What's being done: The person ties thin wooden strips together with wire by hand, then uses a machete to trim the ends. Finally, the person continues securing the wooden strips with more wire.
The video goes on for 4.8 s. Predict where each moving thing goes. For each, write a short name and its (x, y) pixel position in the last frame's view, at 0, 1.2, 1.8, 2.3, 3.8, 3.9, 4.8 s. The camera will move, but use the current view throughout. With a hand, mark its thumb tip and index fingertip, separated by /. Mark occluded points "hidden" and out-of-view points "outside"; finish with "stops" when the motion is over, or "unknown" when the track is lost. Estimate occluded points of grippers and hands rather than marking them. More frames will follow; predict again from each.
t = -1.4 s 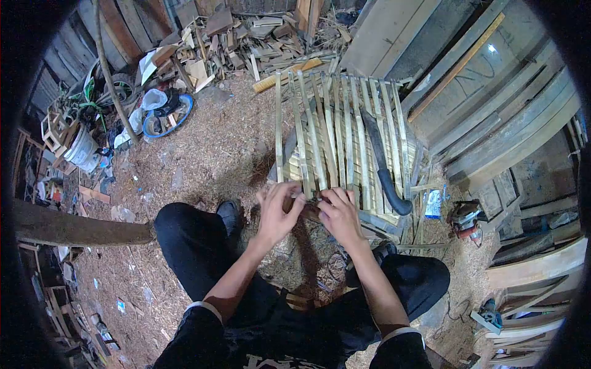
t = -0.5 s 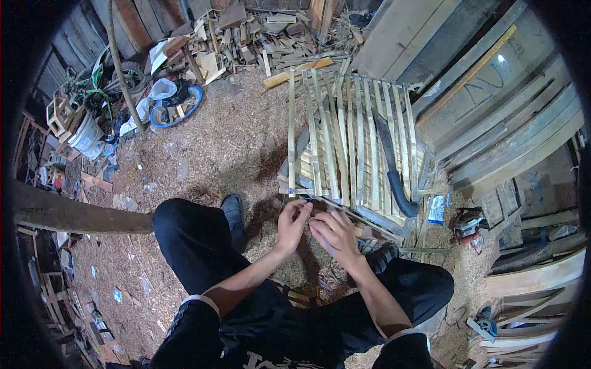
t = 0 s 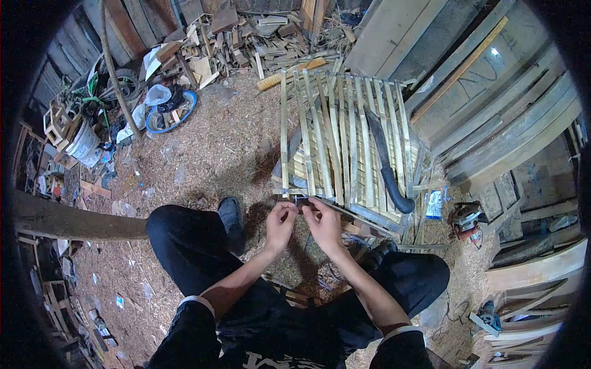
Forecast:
right hand: (306, 208)/(311, 198) (309, 193)/(311, 187) (314, 195)/(313, 189) (310, 199)/(310, 193) (301, 201)/(300, 197) stops

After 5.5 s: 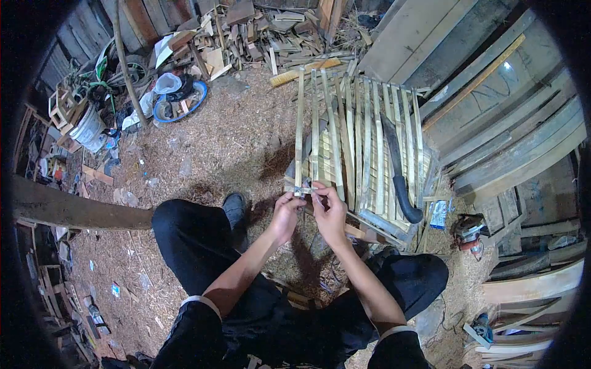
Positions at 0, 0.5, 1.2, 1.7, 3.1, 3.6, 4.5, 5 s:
thin gray tying wire: (307, 190) (303, 191) (300, 191) (309, 188) (311, 186) (313, 196) (312, 198) (329, 186)
left hand: (302, 200)/(304, 190) (299, 199)/(300, 192) (276, 199)/(276, 195) (302, 189)/(300, 182) (302, 166)/(304, 150) (304, 192)/(310, 185) (299, 177)/(304, 168) (320, 184)/(328, 174)
right hand: (313, 197)/(315, 193) (309, 191)/(311, 187) (309, 193)/(312, 189) (311, 192)/(312, 190) (318, 190)/(321, 189) (320, 199)/(323, 197) (318, 198)/(320, 199) (334, 183)/(333, 190)

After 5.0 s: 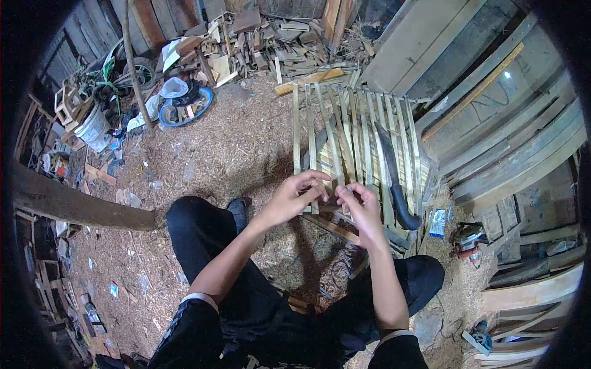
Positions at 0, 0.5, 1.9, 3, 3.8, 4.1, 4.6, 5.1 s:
thin gray tying wire: (331, 192) (337, 189) (344, 180) (337, 184) (328, 183) (324, 186) (333, 199) (328, 203)
left hand: (323, 190)/(330, 180) (327, 191)/(334, 179) (332, 189)/(327, 156) (333, 186)/(334, 164) (317, 172)/(310, 164) (300, 163)/(296, 154) (317, 216)/(316, 173) (317, 213)/(312, 164)
right hand: (337, 189)/(335, 196) (352, 178)/(343, 176) (344, 181)/(342, 182) (339, 194)/(341, 187) (335, 194)/(335, 188) (337, 192)/(337, 191) (345, 193)/(346, 195) (339, 205)/(342, 205)

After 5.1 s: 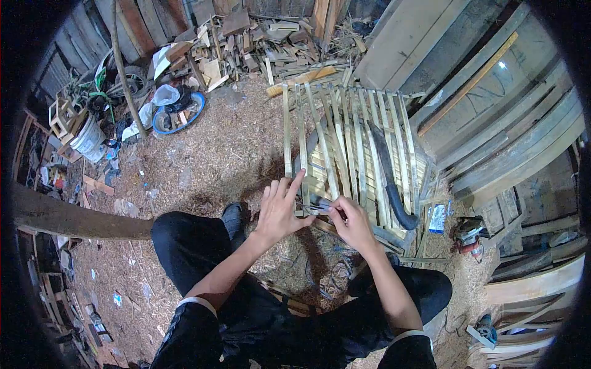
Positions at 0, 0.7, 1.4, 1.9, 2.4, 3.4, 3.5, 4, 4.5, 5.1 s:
thin gray tying wire: (320, 207) (310, 213) (312, 217) (309, 217) stops
left hand: (310, 218)/(302, 168) (296, 210)/(300, 204) (290, 210)/(291, 205) (300, 216)/(302, 207) (302, 212)/(303, 207) (301, 209)/(301, 206) (299, 208)/(298, 205) (299, 208)/(298, 206) (298, 205)/(298, 203) (294, 208)/(293, 206)
right hand: (332, 209)/(336, 208) (331, 220)/(326, 213) (337, 231)/(329, 221) (326, 252)/(321, 223) (319, 222)/(319, 215) (319, 225)/(319, 220) (319, 224)/(320, 221) (320, 226)/(320, 219) (320, 224)/(322, 225) (323, 230)/(324, 227)

